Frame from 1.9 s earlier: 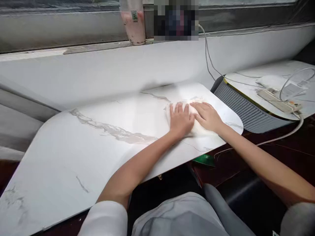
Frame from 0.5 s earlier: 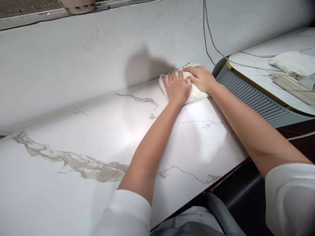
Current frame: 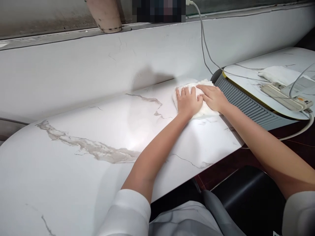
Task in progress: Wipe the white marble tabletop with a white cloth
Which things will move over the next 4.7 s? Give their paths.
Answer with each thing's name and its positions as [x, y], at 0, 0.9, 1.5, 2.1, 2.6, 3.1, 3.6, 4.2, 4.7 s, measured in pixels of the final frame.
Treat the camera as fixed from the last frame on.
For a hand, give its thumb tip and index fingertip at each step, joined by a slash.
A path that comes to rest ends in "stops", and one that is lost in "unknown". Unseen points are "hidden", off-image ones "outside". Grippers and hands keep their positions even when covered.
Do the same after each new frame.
white cloth: [198, 100] [195, 138] [168, 99] [165, 95] [168, 128] [163, 162] [145, 122] [137, 102] [138, 116]
left hand: [197, 96]/[194, 90] [194, 131]/[190, 119] [162, 88]/[167, 88] [159, 87]/[161, 83] [161, 119]/[161, 110] [157, 156]/[154, 140] [136, 117]/[136, 108] [127, 95]/[131, 90] [128, 111]/[132, 103]
right hand: [200, 93]/[195, 88] [198, 129]/[191, 118] [171, 92]/[166, 87] [167, 87]/[163, 82] [168, 120]/[167, 108] [162, 156]/[158, 137] [143, 115]/[139, 107] [132, 91]/[135, 88] [135, 110]/[134, 100]

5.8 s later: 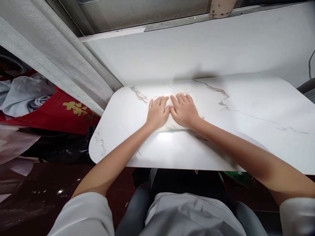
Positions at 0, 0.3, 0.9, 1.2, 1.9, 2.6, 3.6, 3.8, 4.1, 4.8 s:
white cloth: [171, 113] [168, 98] [164, 93] [160, 111] [138, 135] [133, 96] [120, 136] [121, 144] [125, 131] [149, 91]
left hand: [166, 106]/[169, 99] [163, 91]/[166, 87] [159, 87]/[162, 82] [154, 105]/[157, 99] [133, 127]/[136, 118] [129, 89]/[132, 84] [112, 130]/[117, 121] [114, 138]/[119, 128] [119, 126]/[123, 117] [145, 84]/[148, 80]
right hand: [172, 107]/[171, 97] [169, 93]/[167, 87] [164, 88]/[164, 82] [158, 107]/[159, 97] [140, 128]/[136, 118] [133, 90]/[135, 87] [118, 134]/[120, 119] [118, 143]/[120, 126] [124, 128]/[123, 117] [150, 86]/[150, 82]

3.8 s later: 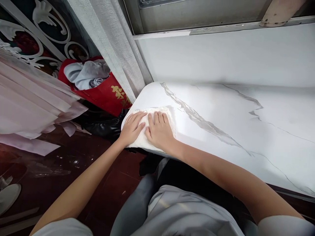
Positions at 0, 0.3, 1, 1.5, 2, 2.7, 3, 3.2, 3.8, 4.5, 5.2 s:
white cloth: [148, 129] [152, 119] [177, 89] [179, 95] [188, 135] [206, 109] [212, 96] [215, 93] [221, 106] [240, 149] [248, 100]
left hand: [144, 122]/[148, 115] [149, 113]/[152, 107] [175, 82]/[178, 79] [177, 89]/[180, 85] [185, 125]/[187, 116] [205, 101]/[207, 95] [211, 89]/[212, 84] [213, 85]/[214, 81] [220, 98]/[220, 92] [242, 143]/[241, 128] [249, 92]/[250, 86]
right hand: [146, 127]/[150, 114] [152, 116]/[153, 107] [180, 84]/[179, 81] [182, 92]/[182, 86] [192, 129]/[191, 116] [210, 103]/[208, 94] [216, 91]/[212, 85] [219, 87]/[215, 82] [226, 101]/[222, 93] [249, 144]/[243, 129] [255, 93]/[248, 88]

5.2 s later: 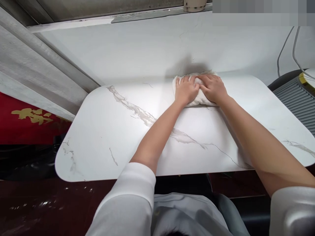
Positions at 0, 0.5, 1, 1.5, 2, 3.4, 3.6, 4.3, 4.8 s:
white cloth: [197, 90] [198, 89] [206, 117] [220, 139] [226, 99] [245, 123] [250, 140] [242, 121] [221, 90]
left hand: [195, 83]/[196, 77] [195, 82]/[197, 76] [204, 110]/[202, 100] [222, 133]/[218, 117] [226, 93]/[224, 85] [246, 117]/[243, 106] [253, 133]/[250, 119] [242, 114]/[240, 103] [222, 82]/[220, 76]
right hand: [200, 84]/[195, 78] [200, 80]/[196, 76] [209, 112]/[202, 100] [225, 133]/[218, 118] [230, 92]/[225, 85] [250, 118]/[248, 106] [257, 135]/[256, 120] [246, 116]/[242, 103] [224, 82]/[222, 75]

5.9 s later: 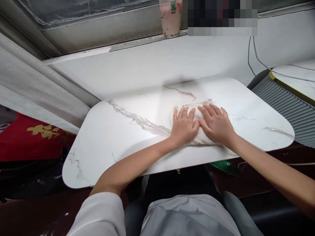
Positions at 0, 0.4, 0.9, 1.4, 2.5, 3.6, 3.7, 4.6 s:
white cloth: [198, 125] [192, 138] [179, 107] [173, 95] [167, 148] [138, 106] [138, 104] [136, 112]
left hand: [196, 119]/[194, 109] [191, 131]/[188, 120] [175, 102]/[175, 95] [168, 88]/[169, 84] [164, 144]/[162, 130] [134, 102]/[136, 97] [133, 100]/[136, 95] [130, 109]/[132, 103]
right hand: [199, 119]/[197, 108] [194, 130]/[191, 118] [179, 101]/[177, 94] [171, 86]/[172, 84] [167, 142]/[165, 127] [137, 100]/[137, 97] [136, 98]/[137, 95] [134, 109]/[135, 102]

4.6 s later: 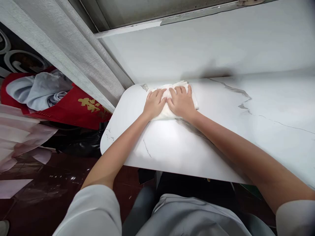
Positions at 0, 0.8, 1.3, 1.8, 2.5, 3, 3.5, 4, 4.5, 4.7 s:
white cloth: [169, 101] [152, 140] [151, 100] [152, 93] [144, 98] [132, 130] [127, 138] [136, 108] [152, 91] [154, 90]
left hand: [165, 97]/[167, 90] [148, 134]/[149, 122] [146, 96]/[148, 90] [148, 86]/[150, 81] [142, 92]/[144, 87] [127, 125]/[130, 115] [122, 132]/[125, 121] [131, 103]/[134, 97] [149, 85]/[151, 80] [150, 85]/[152, 80]
right hand: [170, 98]/[170, 90] [152, 138]/[150, 122] [154, 93]/[155, 91] [154, 84]/[156, 83] [146, 94]/[149, 88] [130, 128]/[134, 115] [123, 136]/[127, 122] [136, 105]/[137, 98] [154, 85]/[154, 81] [156, 86]/[155, 81]

